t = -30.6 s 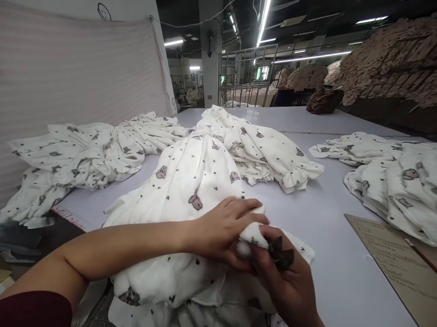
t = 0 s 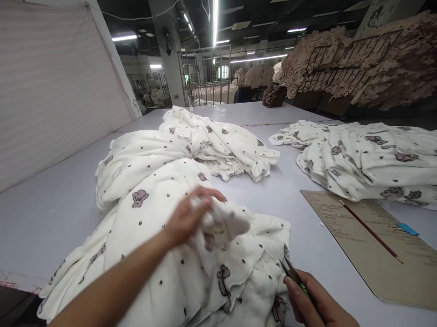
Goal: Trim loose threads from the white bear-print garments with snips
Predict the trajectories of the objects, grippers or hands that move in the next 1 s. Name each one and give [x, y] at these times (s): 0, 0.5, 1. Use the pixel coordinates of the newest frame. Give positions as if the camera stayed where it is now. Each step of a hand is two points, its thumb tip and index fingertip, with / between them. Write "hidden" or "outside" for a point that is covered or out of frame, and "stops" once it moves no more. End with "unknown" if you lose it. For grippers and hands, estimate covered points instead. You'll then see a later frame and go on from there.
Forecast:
white bear-print garment: [167, 213] [170, 221] [177, 218]
left hand: [206, 197]/[212, 204] [271, 275]/[256, 252] [261, 243]/[256, 245]

